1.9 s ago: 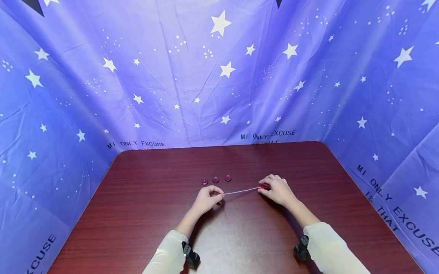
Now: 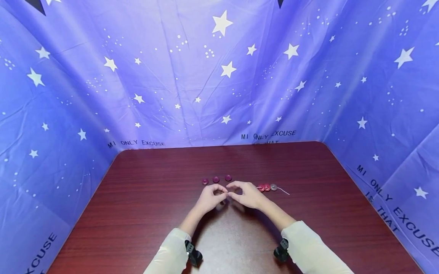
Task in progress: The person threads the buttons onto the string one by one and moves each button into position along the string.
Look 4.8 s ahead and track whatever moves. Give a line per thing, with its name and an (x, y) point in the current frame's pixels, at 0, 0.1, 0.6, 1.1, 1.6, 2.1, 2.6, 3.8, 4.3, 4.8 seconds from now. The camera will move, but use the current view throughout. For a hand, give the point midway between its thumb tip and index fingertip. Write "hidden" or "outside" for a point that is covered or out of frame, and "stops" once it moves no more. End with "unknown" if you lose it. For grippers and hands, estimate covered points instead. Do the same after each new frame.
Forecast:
left hand: (230, 196) (229, 196) (230, 197) (231, 198) (227, 197) (211, 188) (207, 184) stops

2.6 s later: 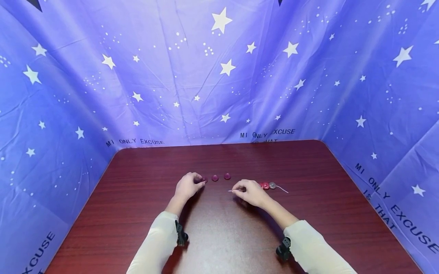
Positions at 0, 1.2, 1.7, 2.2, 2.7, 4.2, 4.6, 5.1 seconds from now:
dark purple button: (204, 180) (204, 179) (204, 180) (204, 179) (205, 179) (214, 184) (216, 185) (219, 185)
left hand: (206, 182) (208, 182) (208, 183) (209, 183) (210, 182) (217, 187) (220, 188) (221, 188)

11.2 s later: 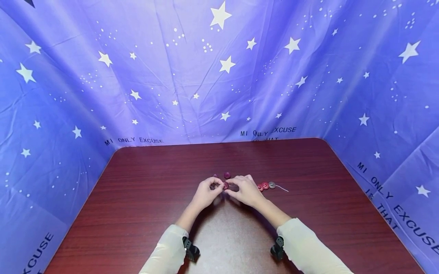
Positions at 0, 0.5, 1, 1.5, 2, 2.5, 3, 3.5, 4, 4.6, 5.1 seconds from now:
thin pale string: (224, 186) (224, 186) (225, 187) (225, 187) (227, 186) (229, 187) (231, 188) (233, 187) (236, 187) (240, 187) (243, 187)
dark purple button: (226, 186) (226, 186) (227, 187) (229, 187) (231, 187) (233, 187) (236, 188) (238, 187) (242, 186) (248, 186) (251, 186)
right hand: (228, 188) (228, 187) (230, 190) (232, 190) (234, 190) (237, 189) (239, 190) (241, 190) (245, 189) (251, 189) (254, 189)

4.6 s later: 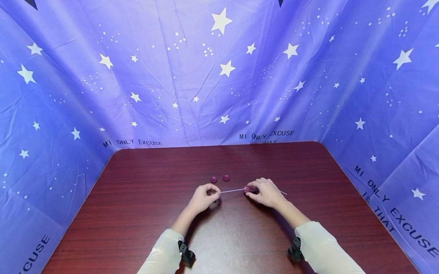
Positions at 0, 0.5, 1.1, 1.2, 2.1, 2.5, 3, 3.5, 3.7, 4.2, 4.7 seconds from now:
thin pale string: (239, 190) (242, 190) (244, 190) (244, 190) (244, 191) (240, 192) (231, 194) (225, 194) stops
right hand: (250, 192) (253, 191) (256, 191) (256, 191) (255, 192) (249, 190) (236, 191) (229, 195) stops

